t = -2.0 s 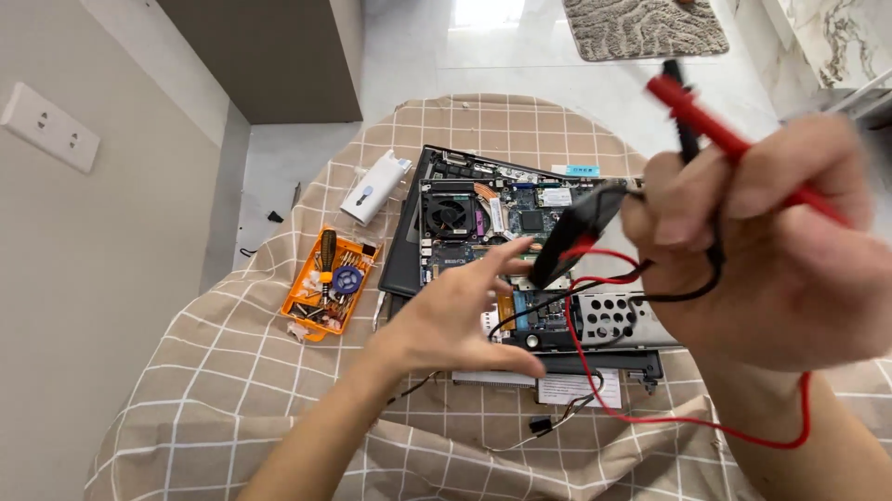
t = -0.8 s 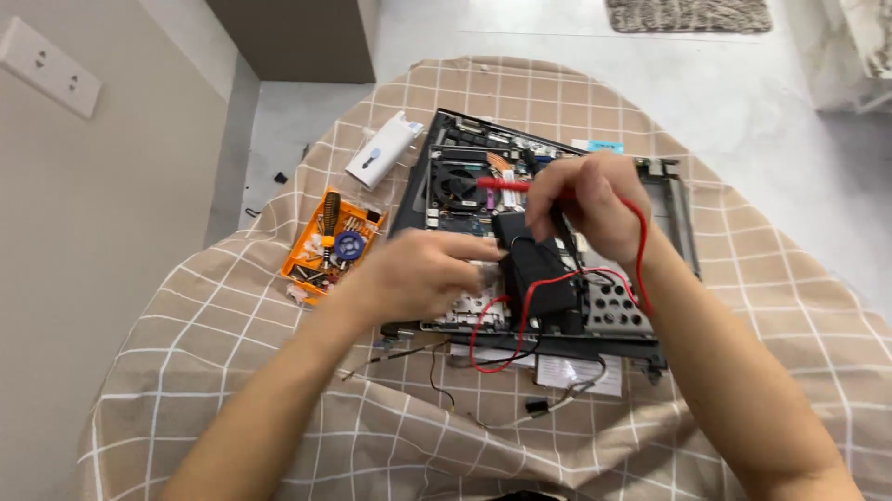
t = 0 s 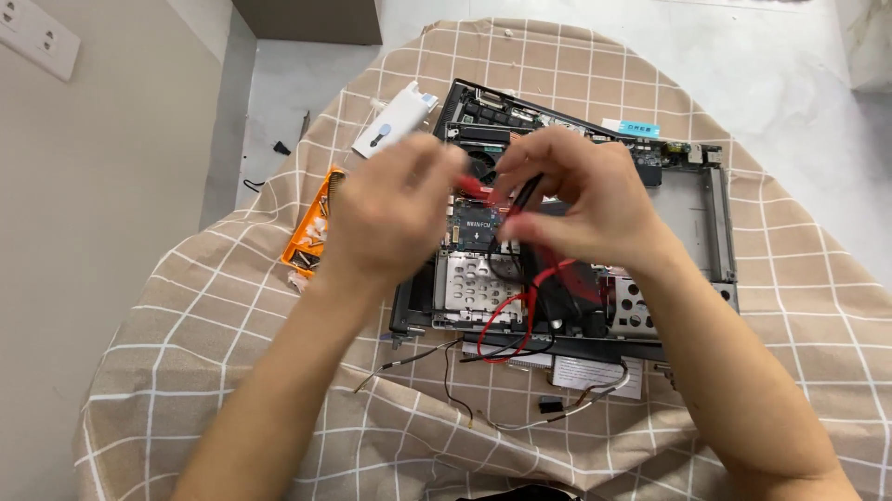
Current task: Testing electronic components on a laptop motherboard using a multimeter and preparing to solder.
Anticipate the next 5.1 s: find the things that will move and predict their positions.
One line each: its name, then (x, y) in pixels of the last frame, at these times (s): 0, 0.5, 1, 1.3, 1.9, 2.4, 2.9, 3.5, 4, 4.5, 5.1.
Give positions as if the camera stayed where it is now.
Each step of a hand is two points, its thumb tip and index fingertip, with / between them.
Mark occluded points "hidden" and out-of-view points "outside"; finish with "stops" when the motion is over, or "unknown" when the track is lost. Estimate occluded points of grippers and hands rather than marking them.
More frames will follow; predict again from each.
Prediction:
red test probe: (460, 182) (458, 212) (451, 223) (460, 218) (458, 250) (451, 251) (444, 250) (448, 258) (480, 222) (492, 221) (469, 221)
black test probe: (520, 203) (553, 194) (561, 195) (584, 177) (567, 173) (570, 168) (573, 167) (571, 166) (575, 167) (578, 167) (620, 153)
left hand: (436, 154)/(449, 171) (425, 167)/(478, 188) (471, 210)/(472, 213) (471, 218)/(475, 208) (475, 242)/(474, 241) (470, 236)/(483, 212) (482, 245)/(486, 214) (489, 257)/(481, 241) (482, 186)/(474, 188) (478, 183)/(477, 189) (488, 196)/(486, 187)
right hand: (498, 230)/(503, 170) (549, 147)/(536, 193) (581, 142)/(528, 188) (577, 144)/(541, 193) (521, 179)/(537, 177) (525, 180)/(542, 176) (527, 177)/(545, 174) (526, 176)/(546, 174) (528, 176)/(548, 174) (531, 175)/(551, 173) (564, 148)/(590, 148)

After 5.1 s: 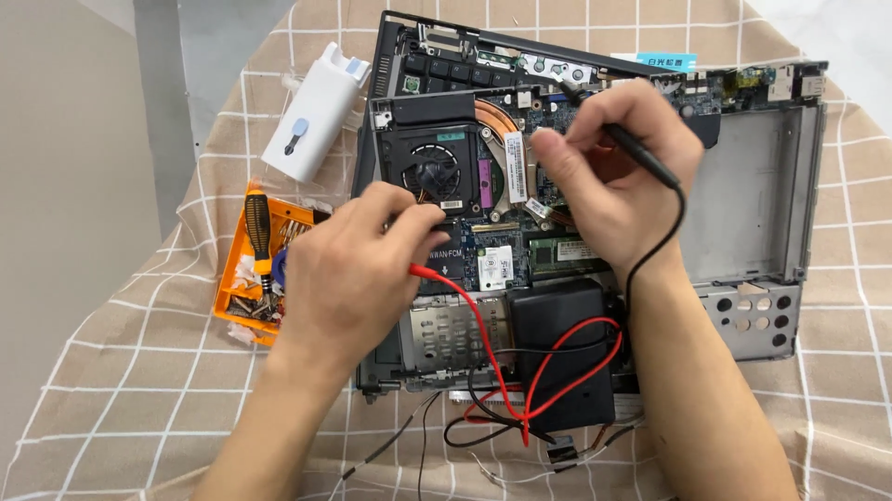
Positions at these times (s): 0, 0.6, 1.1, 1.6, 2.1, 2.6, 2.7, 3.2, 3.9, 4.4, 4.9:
red test probe: (410, 267) (438, 259) (367, 285) (463, 330) (392, 266) (428, 266) (429, 268) (440, 252) (408, 227) (411, 228) (431, 277)
black test probe: (626, 141) (634, 132) (632, 132) (623, 132) (621, 142) (572, 168) (560, 180) (554, 175) (559, 174) (553, 171) (560, 168)
left hand: (434, 223)/(428, 213) (428, 201)/(421, 216) (398, 265)/(387, 258) (450, 279)/(447, 291) (407, 237)/(403, 223) (417, 210)/(414, 214) (418, 210)/(411, 220) (413, 205)/(410, 212) (435, 247)/(406, 206) (442, 269)/(413, 204) (429, 280)/(433, 277)
right hand: (538, 137)/(577, 136) (547, 124)/(585, 127) (546, 127)/(586, 126) (541, 127)/(581, 126) (540, 131)/(574, 131) (496, 192)/(527, 180) (488, 206)/(515, 195) (493, 213)/(512, 192) (495, 208)/(516, 181) (493, 208)/(514, 185) (497, 205)/(520, 179)

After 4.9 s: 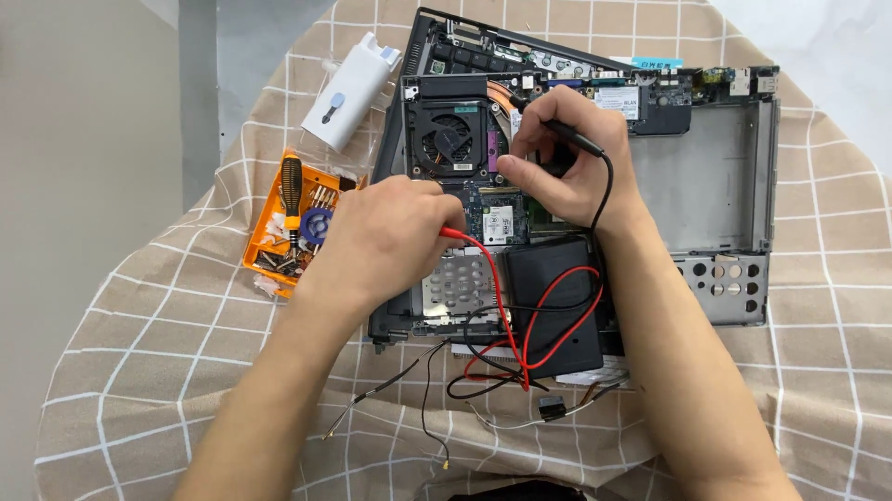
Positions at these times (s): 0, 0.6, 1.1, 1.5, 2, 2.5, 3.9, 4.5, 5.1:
red test probe: (442, 231) (388, 237) (394, 195) (412, 191) (415, 201) (416, 202) (422, 197) (424, 196) (429, 215)
black test probe: (562, 131) (565, 142) (508, 186) (503, 188) (503, 185) (492, 195) (485, 193) (497, 186) (494, 191)
left hand: (441, 234)/(444, 232) (412, 211)/(442, 197) (411, 201)/(410, 183) (424, 194)/(414, 173) (428, 203)/(418, 180) (430, 207)/(421, 187) (434, 207)/(426, 193) (435, 206)/(425, 196) (448, 216)/(431, 209)
right hand: (505, 165)/(526, 139) (572, 118)/(504, 130) (475, 188)/(502, 194) (471, 178)/(497, 202) (466, 193)/(490, 206) (466, 195)/(486, 209) (469, 189)/(473, 217) (483, 176)/(484, 205) (483, 176)/(487, 209)

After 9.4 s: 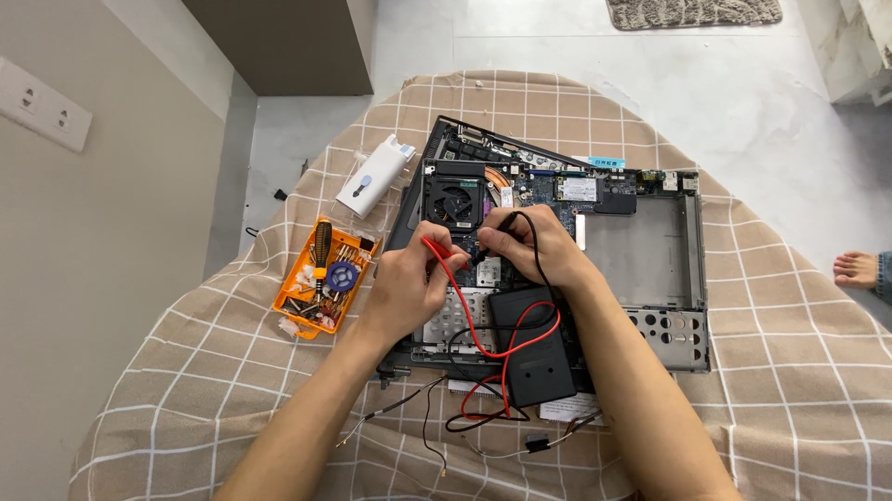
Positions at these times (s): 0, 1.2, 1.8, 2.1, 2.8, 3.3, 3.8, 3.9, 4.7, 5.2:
red test probe: (442, 252) (449, 305) (420, 236) (436, 230) stops
black test probe: (495, 237) (582, 165) (523, 205) (519, 208) (507, 217) stops
left hand: (462, 253)/(446, 251) (473, 313)/(461, 266) (442, 217)/(455, 231) (460, 237)/(456, 233) (459, 237)/(454, 239) stops
right hand: (485, 231)/(488, 251) (617, 148)/(577, 159) (508, 186)/(504, 214) (501, 193)/(498, 222) (493, 203)/(491, 228) stops

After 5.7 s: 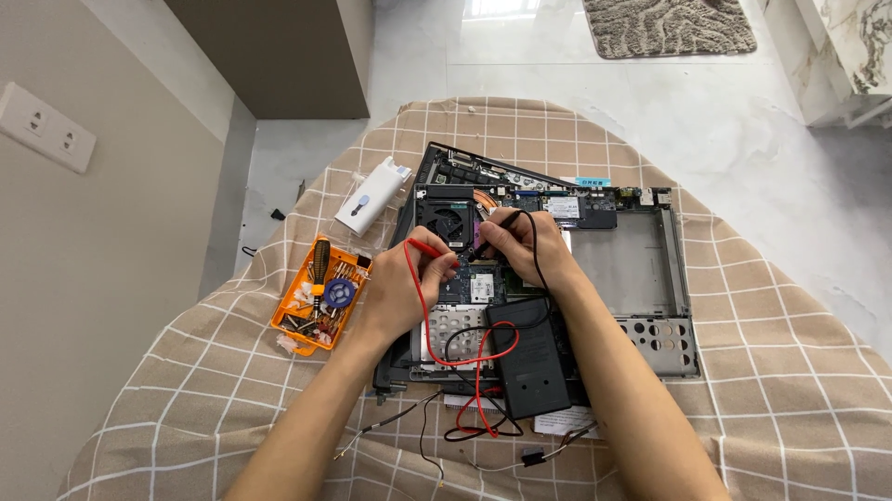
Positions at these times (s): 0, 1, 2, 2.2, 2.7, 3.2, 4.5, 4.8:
black digital multimeter: (528, 358) (541, 337) (547, 327) stops
red test probe: (433, 253) (369, 277) (449, 237) (453, 216) (431, 214) (438, 217) (443, 224) (443, 225)
black test probe: (493, 235) (361, 253) (482, 227) (500, 197) (515, 205) (502, 219) stops
left hand: (453, 255)/(448, 258) (395, 249)/(396, 249) (478, 243)/(468, 229) (476, 216)/(464, 201) (428, 190)/(422, 188) (439, 194)/(431, 191) (448, 202)/(437, 197) (447, 203)/(437, 199)
right hand: (482, 223)/(480, 245) (536, 396)/(565, 310) (463, 245)/(459, 223) (469, 237)/(472, 207) (482, 227)/(494, 214) (479, 227)/(492, 236) (475, 237)/(493, 237) (475, 237)/(487, 237)

